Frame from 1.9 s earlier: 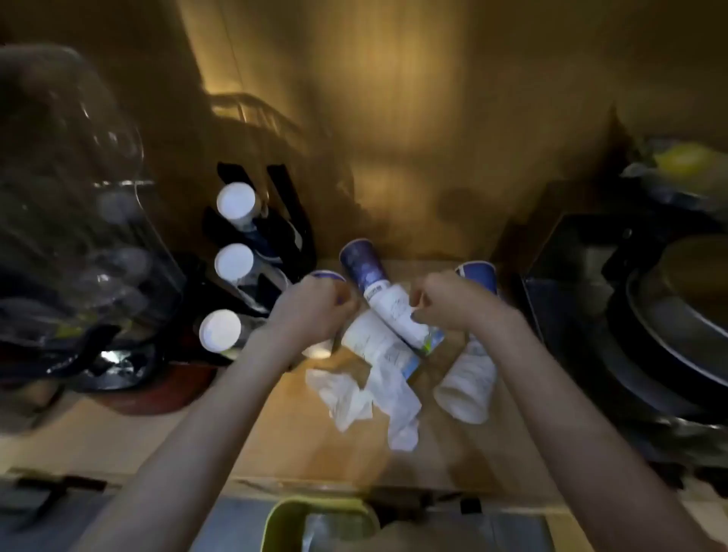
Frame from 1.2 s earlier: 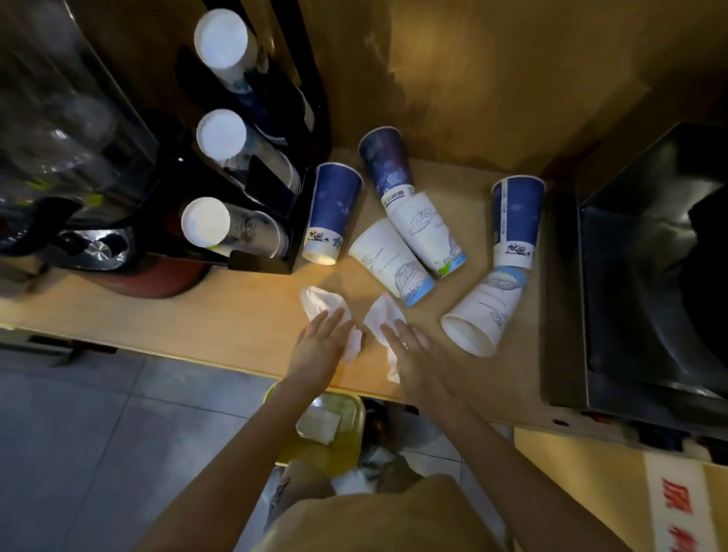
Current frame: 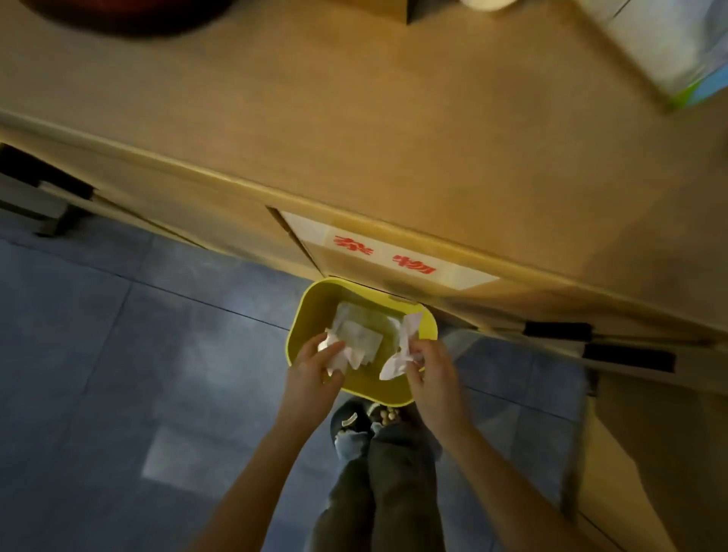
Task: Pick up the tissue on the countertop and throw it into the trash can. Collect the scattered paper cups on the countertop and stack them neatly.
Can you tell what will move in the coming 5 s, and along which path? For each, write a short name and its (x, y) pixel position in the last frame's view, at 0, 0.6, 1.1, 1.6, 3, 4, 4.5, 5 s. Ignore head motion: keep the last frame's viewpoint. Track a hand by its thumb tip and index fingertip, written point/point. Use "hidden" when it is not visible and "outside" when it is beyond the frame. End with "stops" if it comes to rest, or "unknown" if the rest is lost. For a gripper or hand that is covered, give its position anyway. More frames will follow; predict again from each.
crumpled white tissue: (339, 353) (361, 340) (361, 330) stops
crumpled white tissue: (402, 347) (387, 325) (375, 332) stops
white paper cup with blue base: (648, 40) (648, 40) (648, 40) (648, 40) outside outside outside outside
left hand: (339, 366)/(342, 339) (358, 344)/(347, 318) (348, 322)/(345, 330) outside/(609, 16) outside outside unknown
right hand: (407, 359)/(406, 350) (389, 341)/(386, 320) (371, 322)/(374, 331) outside outside outside (695, 43)/outside outside

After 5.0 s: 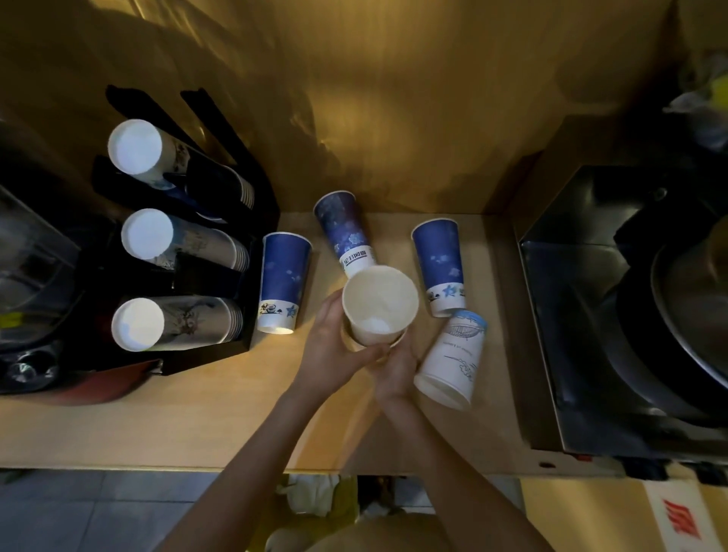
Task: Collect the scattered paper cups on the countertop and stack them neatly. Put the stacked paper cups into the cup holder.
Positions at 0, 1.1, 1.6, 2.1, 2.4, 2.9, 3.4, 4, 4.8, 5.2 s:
white paper cup with blue base: (379, 307) (371, 318) (372, 317) (373, 318) (360, 326) hidden hidden hidden hidden hidden
white paper cup with green base: (377, 340) (371, 346) (372, 350) (373, 348) (366, 349) (374, 349) (480, 358) (499, 360) (489, 328) (489, 328)
white paper cup with blue base: (453, 360) (438, 360) (435, 356) (443, 247) (385, 294) (377, 318) (488, 324) (505, 335) (502, 317) (502, 317)
left hand: (392, 349)/(359, 286) (382, 354)/(353, 291) (384, 355)/(353, 292) (386, 358)/(354, 290) (387, 355)/(353, 288) (393, 357)/(357, 288) (505, 363)/(471, 290) (505, 376)/(478, 290) (325, 275)/(314, 245) (306, 274)/(267, 242)
right hand: (378, 338)/(379, 316) (456, 346)/(430, 319) (451, 369)/(428, 324) (437, 277)/(504, 202) (374, 334)/(414, 251) (375, 351)/(403, 286) (502, 328)/(513, 298) (533, 321)/(534, 316) (380, 232)/(390, 219) (333, 253)/(358, 227)

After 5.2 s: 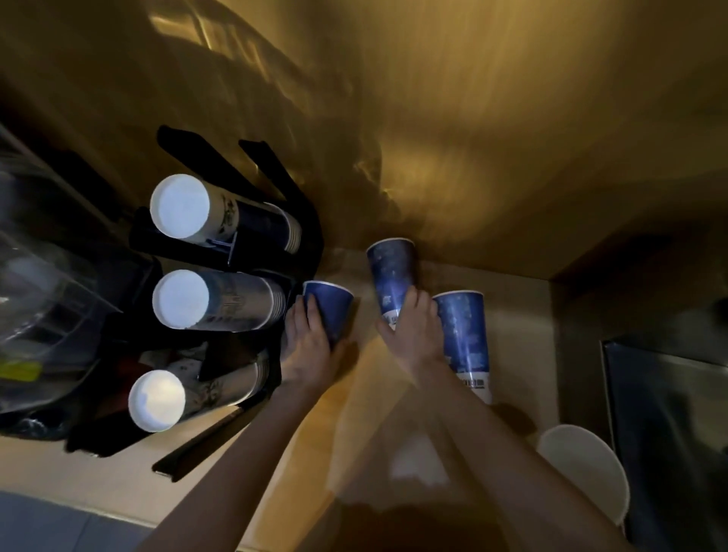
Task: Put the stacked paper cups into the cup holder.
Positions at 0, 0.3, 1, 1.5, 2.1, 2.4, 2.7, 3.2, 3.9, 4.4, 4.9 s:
blue paper cup: (326, 319) (327, 323) (369, 322) (393, 342) (388, 355) stops
blue paper cup: (394, 280) (397, 282) (432, 275) (470, 244) (403, 326) (399, 338) (395, 336) (396, 338) (391, 341) (393, 359) hidden
blue paper cup: (464, 344) (464, 344) (464, 344) (464, 344) (464, 344) (464, 344) (464, 344) (460, 348) (455, 274) (406, 327) (399, 337)
left hand: (344, 334)/(307, 292) (344, 341)/(301, 298) (389, 369)/(348, 307) (405, 388)/(376, 324) stops
right hand: (378, 314)/(409, 287) (378, 318)/(418, 291) (437, 294)/(438, 295) (415, 326)/(436, 275) (388, 384)/(430, 301) (387, 375)/(429, 302) (401, 362)/(411, 322) (437, 338)/(452, 337) (438, 285)/(468, 239) (391, 376)/(421, 313) (392, 378)/(422, 304)

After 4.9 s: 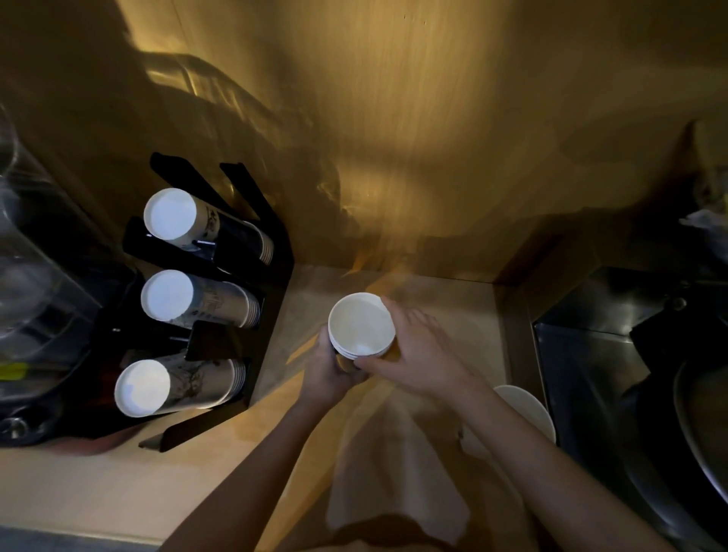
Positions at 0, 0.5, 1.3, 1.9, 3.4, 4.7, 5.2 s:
white paper cup with green base: (508, 425) (508, 425) hidden hidden hidden (499, 445) (397, 364)
white paper cup with blue base: (522, 415) (522, 415) hidden hidden hidden (534, 454) (420, 424)
blue paper cup: (357, 356) (345, 327) (142, 139) (132, 154) (204, 203) (200, 220) (200, 220)
blue paper cup: (362, 326) (365, 372) outside hidden hidden hidden hidden
left hand: (372, 376)/(341, 322) (339, 340)/(354, 285) outside (49, 93)/outside (198, 209)/(156, 158) (482, 404)/(460, 419) (363, 330)/(407, 386)
right hand: (356, 355)/(378, 294) (384, 280)/(359, 337) (116, 252)/(149, 150) (129, 226)/(156, 137) (205, 223)/(209, 174) (540, 426)/(534, 428) (444, 376)/(448, 354)

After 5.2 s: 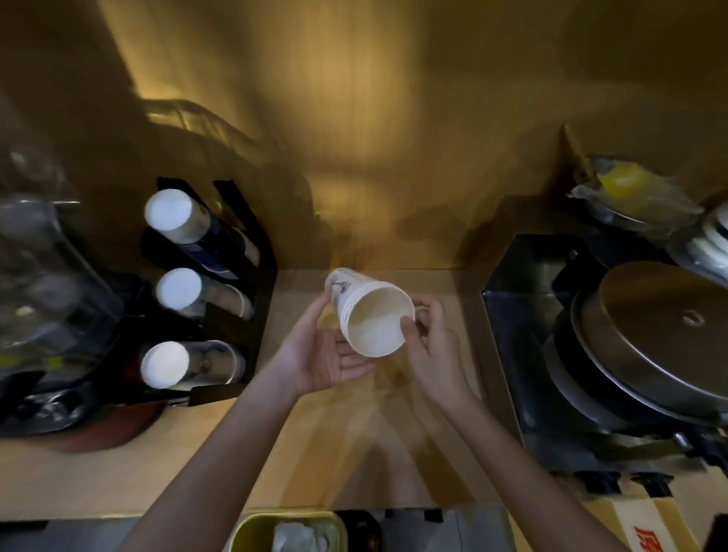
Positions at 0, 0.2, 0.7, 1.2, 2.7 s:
white paper cup with green base: (366, 310) (299, 298) (153, 329) (85, 365) (130, 379)
white paper cup with blue base: (379, 320) (322, 339) hidden hidden hidden
left hand: (339, 288)/(378, 334) (299, 303)/(314, 311) (166, 383)/(122, 316) (69, 399)/(39, 311) (144, 294)/(145, 283)
right hand: (403, 316)/(405, 302) (350, 333)/(339, 313) (145, 390)/(168, 323) (100, 405)/(161, 325) (140, 288)/(145, 267)

